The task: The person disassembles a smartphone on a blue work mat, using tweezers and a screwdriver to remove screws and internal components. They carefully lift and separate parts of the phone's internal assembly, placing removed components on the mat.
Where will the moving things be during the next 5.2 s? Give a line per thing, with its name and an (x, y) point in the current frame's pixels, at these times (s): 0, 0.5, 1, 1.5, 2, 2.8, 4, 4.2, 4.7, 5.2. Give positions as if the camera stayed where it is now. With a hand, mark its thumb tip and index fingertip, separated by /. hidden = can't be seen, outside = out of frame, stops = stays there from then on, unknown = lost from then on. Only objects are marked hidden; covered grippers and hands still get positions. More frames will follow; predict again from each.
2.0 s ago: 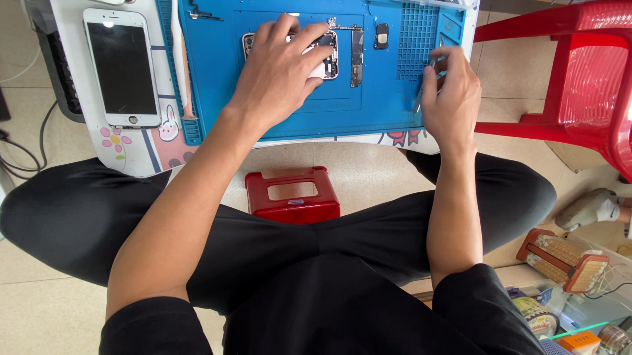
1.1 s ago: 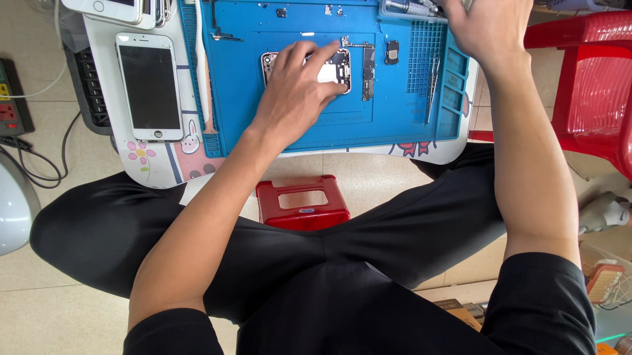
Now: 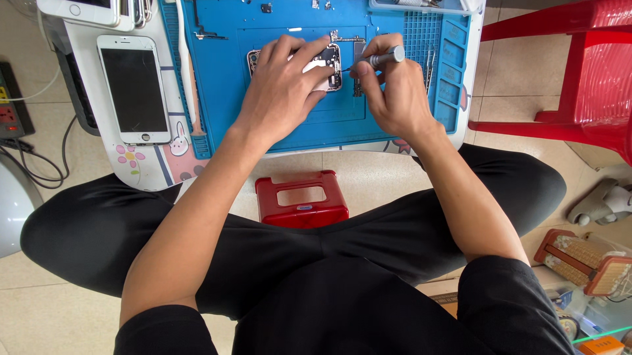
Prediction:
silver precision screwdriver: (380, 59) (374, 58) (372, 59) (371, 59) (366, 65) (349, 65) (338, 70) (338, 67) stops
right hand: (361, 62)/(369, 56) (354, 64)/(360, 59) (353, 65)/(357, 60) (352, 65)/(357, 60) (347, 68)/(353, 62) (346, 53)/(347, 52) (338, 49)/(336, 45) (333, 49)/(335, 38) (340, 50)/(334, 47) (341, 44)/(338, 43)

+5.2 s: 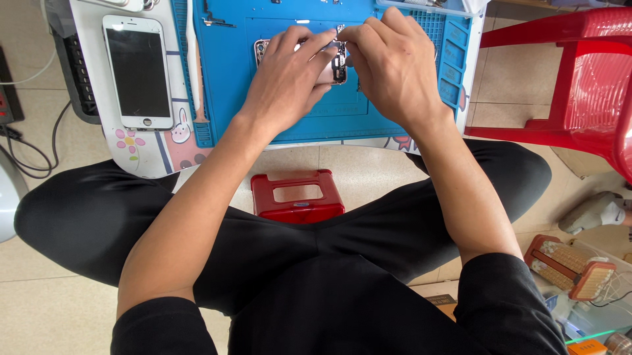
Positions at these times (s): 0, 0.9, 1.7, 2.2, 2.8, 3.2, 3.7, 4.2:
silver precision screwdriver: (348, 56) hidden hidden hidden outside stops
small black speaker module: (389, 40) (389, 40) (389, 40) (389, 40) (386, 42) (390, 39) (409, 22) (354, 54)
left hand: (324, 84)/(330, 51) (324, 84)/(334, 54) (322, 84)/(335, 50) (322, 87)/(329, 55) (319, 85)/(329, 59) (319, 85)/(330, 60) (340, 79)/(342, 52) (341, 56)/(343, 45)
right hand: (349, 35)/(346, 35) outside outside unknown

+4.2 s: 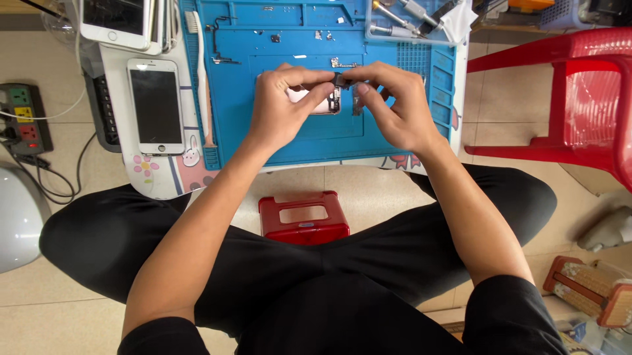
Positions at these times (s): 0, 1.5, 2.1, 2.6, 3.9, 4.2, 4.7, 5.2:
small black speaker module: (342, 80) (328, 79) stops
left hand: (333, 82)/(335, 73) (313, 99)/(314, 83) (313, 99)/(322, 77) (313, 96)/(324, 76) (318, 99)/(329, 76) (319, 100)/(330, 76) (324, 86)/(315, 76) (323, 88)/(318, 78)
right hand: (360, 80)/(343, 74) (338, 80)/(339, 71) stops

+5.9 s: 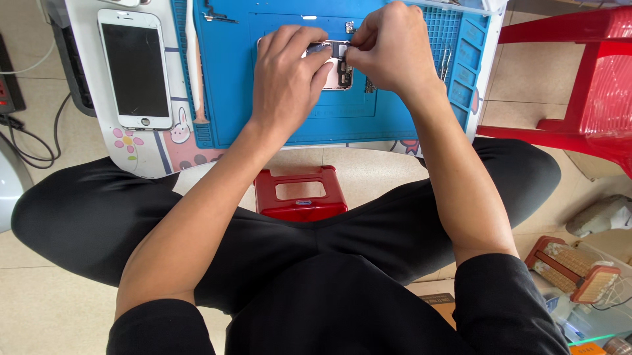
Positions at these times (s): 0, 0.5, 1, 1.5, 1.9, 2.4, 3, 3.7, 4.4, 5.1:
left hand: (330, 60)/(330, 52) (329, 60)/(329, 49) (329, 61)/(330, 48) (328, 63)/(329, 51) (329, 63)/(327, 49) (328, 61)/(332, 49) (330, 69)/(328, 46) (327, 63)/(326, 56) (325, 61)/(339, 45) (325, 54)/(339, 38)
right hand: (358, 49)/(354, 50) (353, 49)/(354, 50) (350, 50)/(355, 50) (350, 48)/(342, 46) (355, 54)/(343, 52) (349, 53)/(352, 63) (422, 212)/(415, 217) outside (490, 147)/(482, 150) (434, 64)/(442, 70)

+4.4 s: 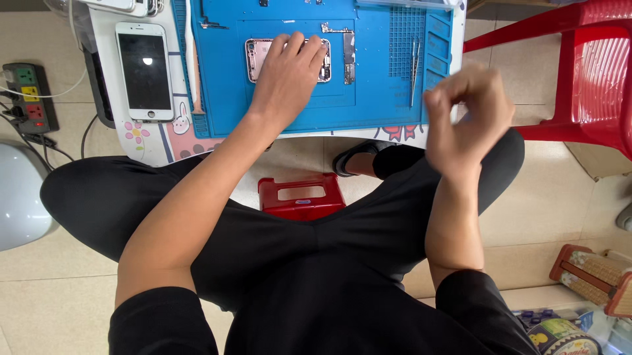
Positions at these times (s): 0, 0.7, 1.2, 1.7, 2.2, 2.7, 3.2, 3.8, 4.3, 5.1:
metal tweezers: (414, 72) (414, 64) (423, 55) (419, 71) (427, 56) (420, 54) (418, 56) (408, 56) (374, 65) (398, 59)
left hand: (309, 58)/(321, 43) (308, 51)/(319, 36) (323, 68)/(324, 41) (326, 77)/(326, 43) (323, 82)/(326, 46) (324, 79)/(326, 44) (321, 81)/(325, 44) (327, 77)/(325, 40) (325, 69)/(320, 68) (328, 62)/(327, 67)
right hand: (437, 92)/(439, 104) (410, 56)/(418, 60) (424, 38)/(434, 25) (419, 57)/(427, 39) (407, 46)/(402, 49) (401, 44)/(397, 50) (403, 43)/(396, 49) (385, 46)/(381, 55) (348, 63)/(347, 69) (373, 51)/(372, 51)

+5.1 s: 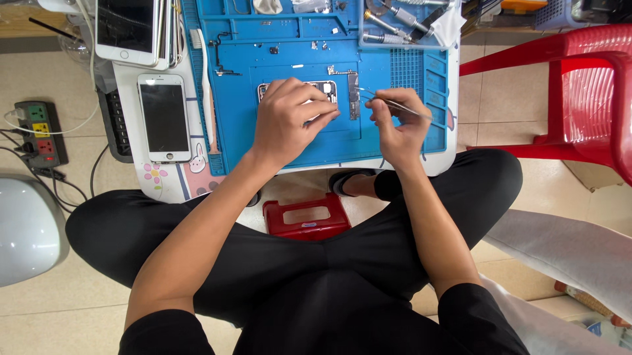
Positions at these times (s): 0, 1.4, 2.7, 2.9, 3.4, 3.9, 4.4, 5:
metal tweezers: (397, 105) (372, 136) (370, 89) (370, 89) (371, 89) (369, 91) (394, 89) (425, 88)
left hand: (334, 109)/(333, 113) (333, 110)/(335, 111) (333, 118)/(328, 91) (332, 117)/(329, 91) (336, 117)/(328, 87) stops
right hand: (374, 99)/(373, 98) (348, 124)/(344, 126) (351, 85)/(349, 85) (350, 85)/(348, 86) (352, 86)/(350, 86) (351, 86)/(349, 88) (375, 84)/(375, 83) (422, 91)/(424, 69)

